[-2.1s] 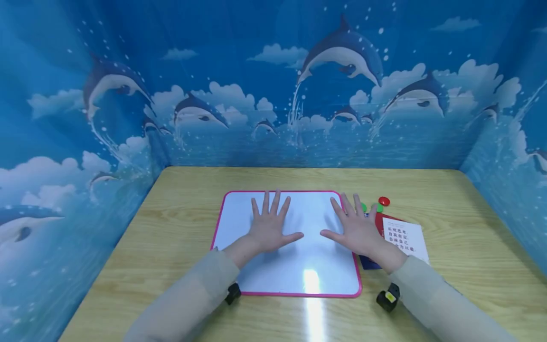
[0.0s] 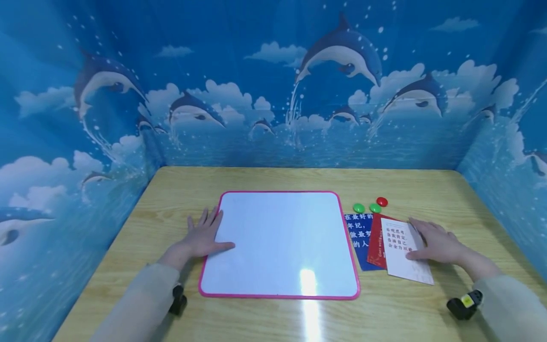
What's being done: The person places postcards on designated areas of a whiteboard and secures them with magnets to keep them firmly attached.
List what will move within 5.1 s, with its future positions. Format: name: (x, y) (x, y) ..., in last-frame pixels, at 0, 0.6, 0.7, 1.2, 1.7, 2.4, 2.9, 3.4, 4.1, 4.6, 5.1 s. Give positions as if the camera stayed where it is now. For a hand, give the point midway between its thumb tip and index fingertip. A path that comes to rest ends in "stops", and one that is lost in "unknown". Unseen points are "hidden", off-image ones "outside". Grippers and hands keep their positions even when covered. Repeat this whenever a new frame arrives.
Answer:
white postcard with red text: (406, 251) (406, 249) (406, 250) (405, 248) (404, 248) (378, 246) (349, 240) (329, 240) stops
right hand: (407, 239) (409, 236) (410, 235) (418, 229) (415, 228) (384, 221) (355, 215) (335, 214) (332, 208) (354, 198) (368, 202)

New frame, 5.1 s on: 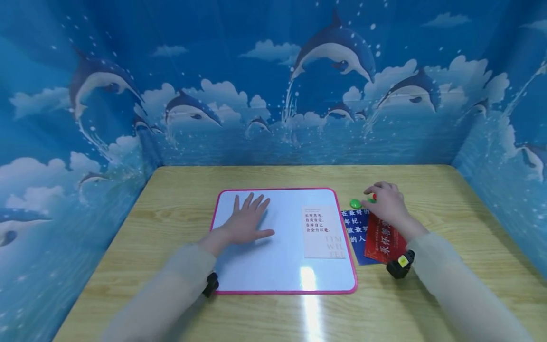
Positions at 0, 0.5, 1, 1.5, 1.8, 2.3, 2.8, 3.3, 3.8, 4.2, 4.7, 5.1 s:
green round magnet: (356, 203) (356, 203) (356, 203) (356, 203) (356, 203) (356, 203) (355, 203) (355, 203) (345, 200) (333, 201) (320, 205) (320, 206)
left hand: (271, 215) (304, 227) (315, 241) unknown

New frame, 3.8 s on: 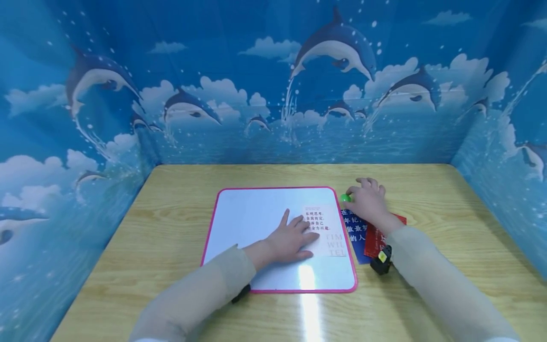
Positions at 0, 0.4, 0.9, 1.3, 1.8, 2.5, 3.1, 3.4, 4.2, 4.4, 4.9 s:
green round magnet: (345, 199) (333, 200) (320, 203) stops
right hand: (345, 200) (332, 201) (321, 205) (319, 207) (317, 201) (325, 202) (351, 206) (365, 210) (388, 221) (388, 220) (392, 219)

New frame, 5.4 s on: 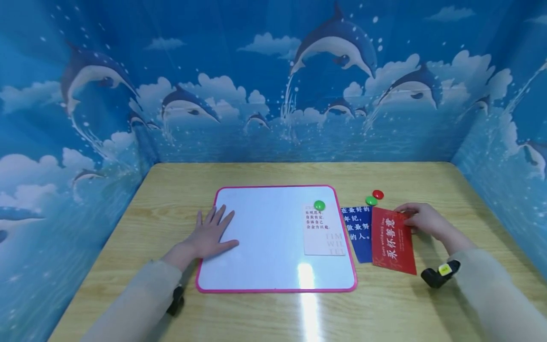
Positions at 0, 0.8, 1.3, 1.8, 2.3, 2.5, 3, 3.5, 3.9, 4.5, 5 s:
red postcard: (392, 240) (382, 237) (355, 230) (319, 227) (297, 224) (290, 224) (284, 228) stops
right hand: (400, 218) (386, 212) (358, 204) (325, 200) (305, 199) (299, 199) (291, 203) (289, 203) (288, 202) (298, 197) (312, 195)

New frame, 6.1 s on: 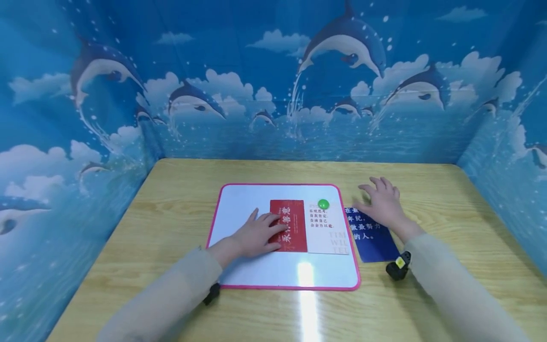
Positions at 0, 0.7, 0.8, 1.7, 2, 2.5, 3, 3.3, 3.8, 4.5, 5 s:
green round magnet: (375, 201) (375, 201) (375, 201) (374, 201) (370, 198) (355, 193) (324, 191) (304, 194) (291, 198) (287, 200) (287, 203)
right hand: (357, 196) (375, 201) (375, 201) (375, 202) (370, 200) (355, 195) (324, 193) (304, 195) (290, 199) (285, 201) (285, 203)

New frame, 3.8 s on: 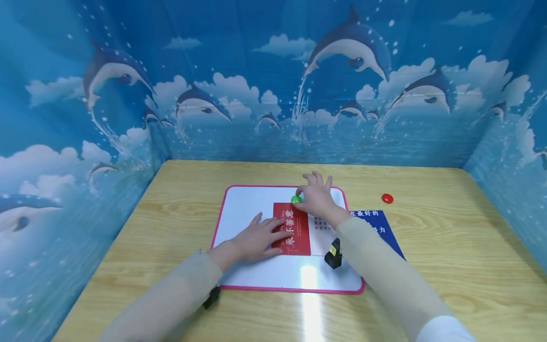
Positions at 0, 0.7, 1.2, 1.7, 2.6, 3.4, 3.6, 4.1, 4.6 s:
right hand: (294, 201) (290, 203) (289, 205) (291, 198) (317, 198) (352, 205) (359, 208) (369, 218) (370, 222)

